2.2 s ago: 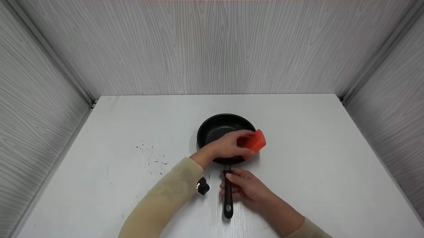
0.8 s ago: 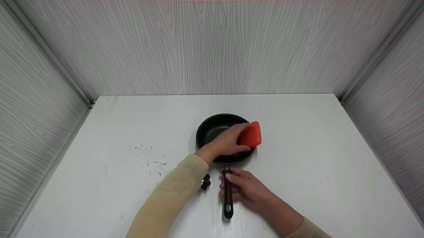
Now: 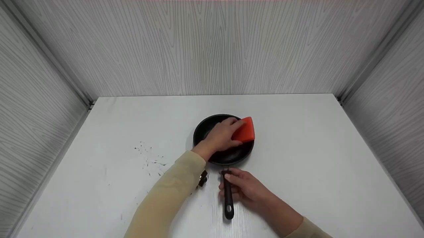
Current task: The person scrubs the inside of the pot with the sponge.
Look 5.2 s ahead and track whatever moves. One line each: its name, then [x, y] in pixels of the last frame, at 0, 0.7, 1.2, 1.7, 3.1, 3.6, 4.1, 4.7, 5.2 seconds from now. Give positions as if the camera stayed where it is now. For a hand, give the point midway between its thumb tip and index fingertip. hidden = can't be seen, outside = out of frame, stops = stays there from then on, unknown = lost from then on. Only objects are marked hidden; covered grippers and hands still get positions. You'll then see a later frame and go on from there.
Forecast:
orange sponge: [243, 130] [239, 127] [238, 127] [235, 126] [220, 121] [215, 120] [212, 121] [208, 124] [205, 128]
left hand: [241, 128] [237, 126] [237, 126] [233, 123] [218, 116] [212, 114] [209, 115] [204, 125] [199, 130]

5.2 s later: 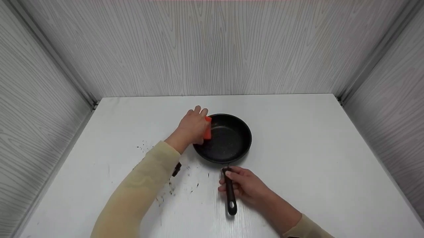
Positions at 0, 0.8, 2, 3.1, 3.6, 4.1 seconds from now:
orange sponge: [206, 128] [204, 133] [203, 143] [204, 149] [206, 153] [213, 156]
left hand: [200, 130] [200, 133] [198, 142] [200, 145] [202, 148] [210, 150]

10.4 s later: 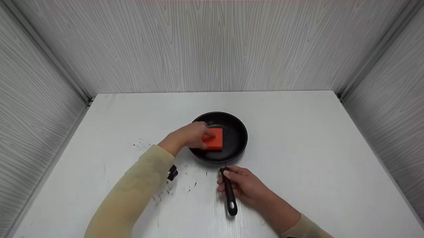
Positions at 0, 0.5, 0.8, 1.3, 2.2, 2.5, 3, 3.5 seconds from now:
orange sponge: hidden [214, 145] [215, 146] [219, 149] [227, 144] [230, 141] [231, 137] [227, 132]

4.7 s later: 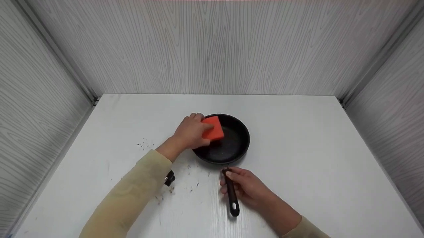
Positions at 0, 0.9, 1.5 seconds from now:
orange sponge: hidden [184, 134] [173, 143]

